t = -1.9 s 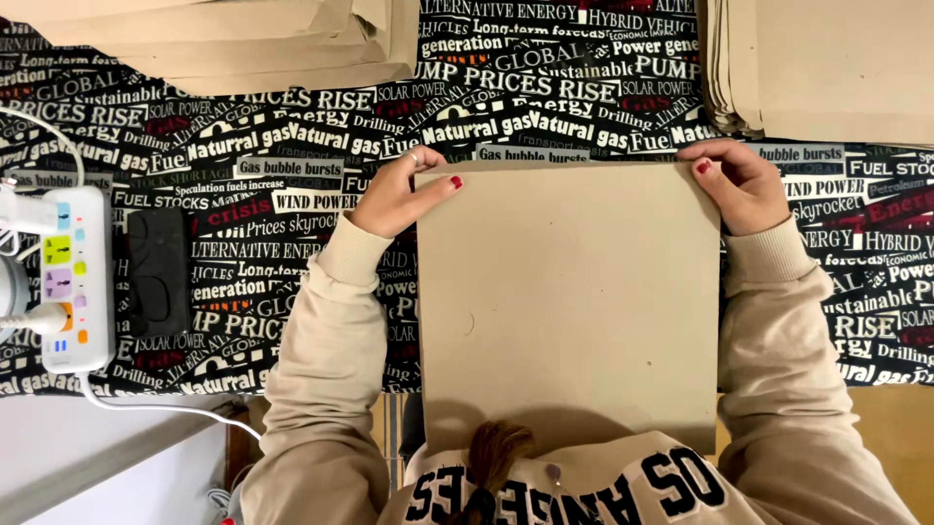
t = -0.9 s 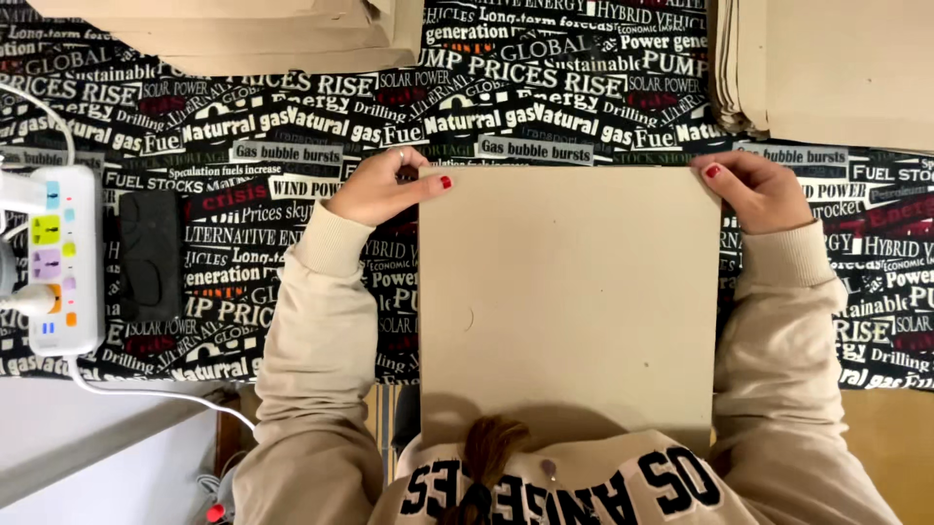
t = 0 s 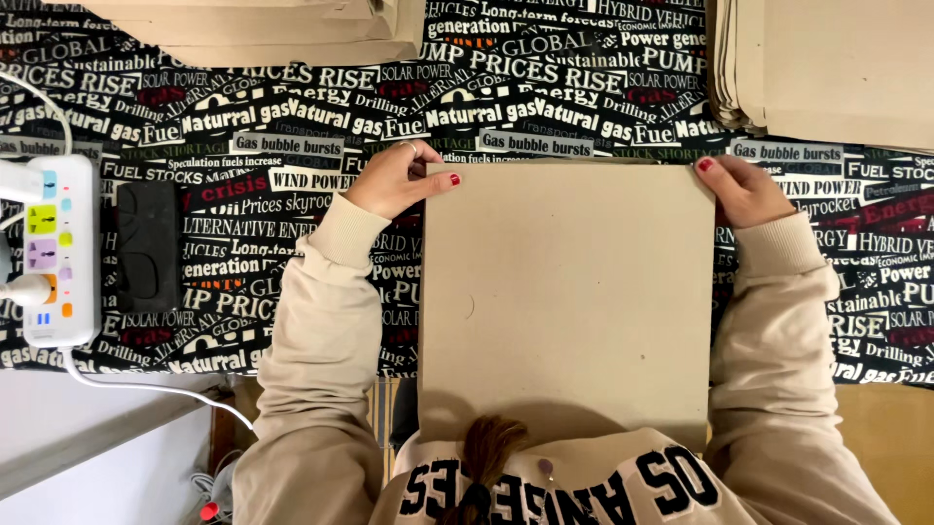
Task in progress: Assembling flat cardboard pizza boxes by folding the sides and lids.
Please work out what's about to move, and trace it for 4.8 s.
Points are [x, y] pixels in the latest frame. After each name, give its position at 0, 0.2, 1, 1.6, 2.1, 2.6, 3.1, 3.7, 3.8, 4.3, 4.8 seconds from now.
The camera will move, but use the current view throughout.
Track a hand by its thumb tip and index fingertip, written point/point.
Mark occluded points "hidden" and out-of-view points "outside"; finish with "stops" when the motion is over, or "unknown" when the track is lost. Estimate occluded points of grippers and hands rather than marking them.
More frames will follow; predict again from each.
closed cardboard pizza box: [566, 305] [572, 303] [575, 303] [571, 297] [585, 301] [522, 244] [384, 254] [379, 254] [375, 252] [340, 276] [511, 201]
cardboard pizza box half: [843, 66] [843, 66] [843, 66] [843, 66] [843, 66] [843, 66] [843, 66] [875, 111] [875, 110] [827, 158] [730, 305]
left hand: [456, 181]/[439, 170] [458, 183]/[439, 170] [461, 185]/[443, 169] [467, 197]/[443, 152] [453, 400]/[426, 363] [383, 401]/[368, 359] [384, 380]/[386, 412] [373, 383]/[384, 426] [373, 384]/[383, 422] [356, 416]/[357, 422] [457, 390]/[454, 371]
right hand: [703, 165]/[696, 178] [696, 163]/[689, 160] [698, 175]/[706, 147] [681, 185]/[685, 156] [685, 359]/[723, 399] [666, 354]/[652, 329] [580, 333]/[556, 310] [756, 139]/[784, 119] [763, 131]/[785, 119] [734, 240]/[724, 221] [647, 397]/[631, 339]

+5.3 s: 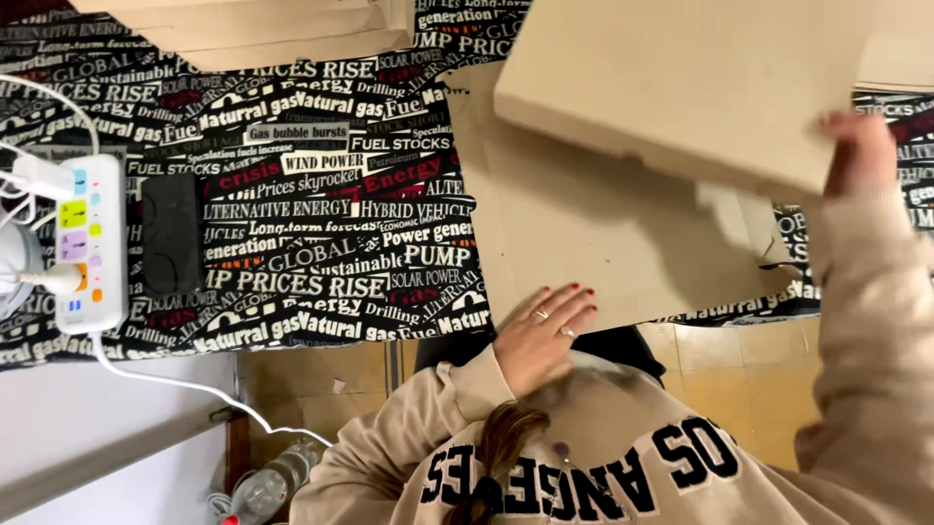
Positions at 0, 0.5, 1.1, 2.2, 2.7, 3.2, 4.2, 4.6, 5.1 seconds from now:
closed cardboard pizza box: [686, 66] outside [544, 7] [544, 7] [544, 7] [544, 7] [544, 7] outside outside
cardboard pizza box half: [620, 211] [602, 240] [624, 240] [606, 217] [605, 231] [589, 233] [470, 220] stops
left hand: [584, 356]/[593, 309] [491, 368]/[520, 359] [492, 372]/[507, 352] [656, 97]/[677, 93] [647, 100]/[669, 93] [620, 112]/[645, 86] [543, 75]/[522, 48] outside outside
right hand: [820, 132]/[826, 127] outside [716, 34]/outside [716, 82]/[714, 72] [699, 95]/[685, 77] [674, 105]/[673, 90] [640, 170]/[638, 158] outside outside

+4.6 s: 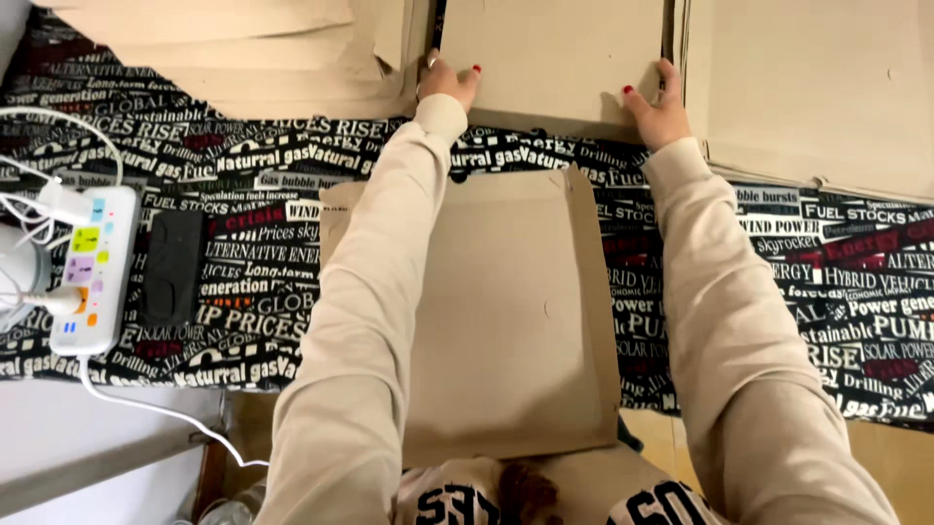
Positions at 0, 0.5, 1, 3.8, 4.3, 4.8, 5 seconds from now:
closed cardboard pizza box: [555, 52] [598, 66] [622, 120] [658, 106] [609, 110] [546, 115] [553, 125]
left hand: [468, 77]/[424, 54] [472, 84]/[431, 32] [473, 106]/outside unknown
right hand: [629, 93]/[656, 68] [686, 113]/[739, 67] [700, 132]/[819, 82] outside/[896, 70] unknown

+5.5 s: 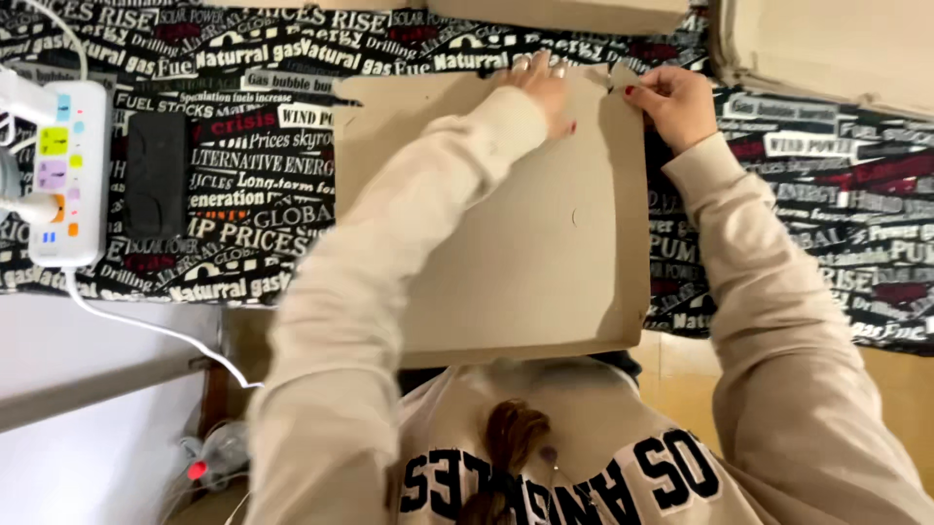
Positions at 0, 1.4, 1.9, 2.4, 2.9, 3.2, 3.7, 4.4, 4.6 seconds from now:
cardboard pizza box half: [493, 216] [502, 214] [501, 211] [476, 201] [465, 234] [467, 235] [519, 207] stops
left hand: [576, 133]/[563, 69] [593, 96]/[608, 97] [607, 90]/[613, 67] [579, 110]/[607, 83] [568, 127]/[560, 103] [571, 115]/[566, 101] [598, 85]/[620, 92] [597, 86]/[620, 81] [593, 89]/[619, 78]
right hand: [629, 95]/[636, 103] [644, 96]/[634, 88] [641, 113]/[635, 72] [638, 183]/[650, 187] [607, 178]/[610, 171] [608, 121]/[611, 120] [665, 92]/[662, 89] [650, 94]/[643, 71] [654, 97]/[642, 69]

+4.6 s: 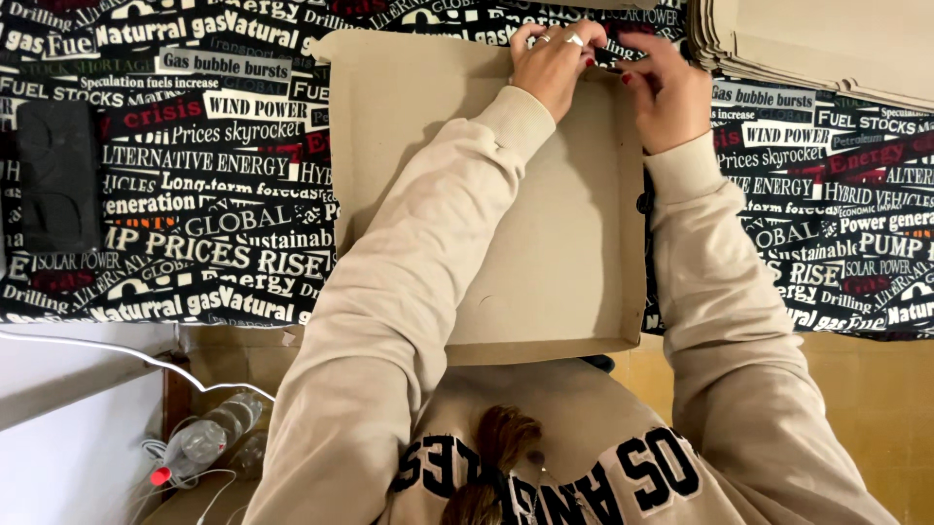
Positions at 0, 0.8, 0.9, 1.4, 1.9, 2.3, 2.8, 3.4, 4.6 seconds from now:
cardboard pizza box half: [489, 201] [466, 203] [457, 199] [415, 235] [479, 202] [483, 197] [480, 197] [471, 194] outside
left hand: [570, 59]/[599, 47] [605, 78]/[619, 56] [596, 85]/[608, 62] [457, 73]/[451, 35] [543, 53]/[573, 47] [545, 57]/[569, 58] [547, 53]/[568, 53] [563, 42]/[565, 14] outside
right hand: [637, 72]/[625, 39] [616, 99]/[624, 108] [617, 121]/[618, 131] [566, 155]/[554, 146] [622, 73]/[612, 39] [635, 71]/[608, 50] [615, 92]/[602, 33] [606, 107]/[611, 92] [752, 51]/[755, 39]

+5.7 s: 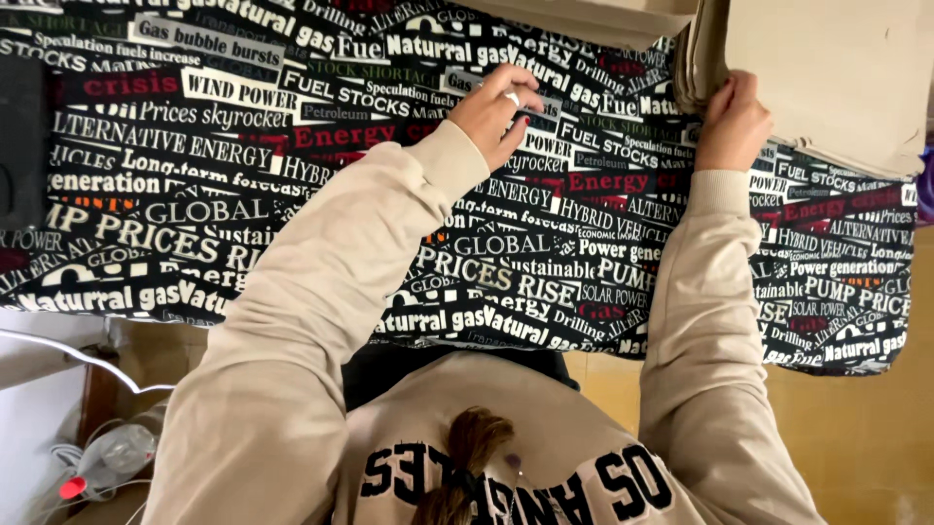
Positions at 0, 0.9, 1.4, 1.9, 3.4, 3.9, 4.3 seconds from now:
flat cardboard pizza box blank: [832, 76] outside [748, 253] [578, 337] [480, 194] [483, 186] [483, 184]
left hand: [525, 118]/[538, 111] [530, 110]/[540, 110] [515, 79]/[544, 111] [466, 209]/[481, 175] [592, 83]/[602, 41] [599, 78]/[594, 35] [570, 67]/[607, 53]
right hand: [733, 79]/[726, 80] outside outside/[925, 522] [774, 374]/[749, 381] [643, 78]/[647, 75] [649, 68]/[644, 62] [651, 65]/[647, 54]

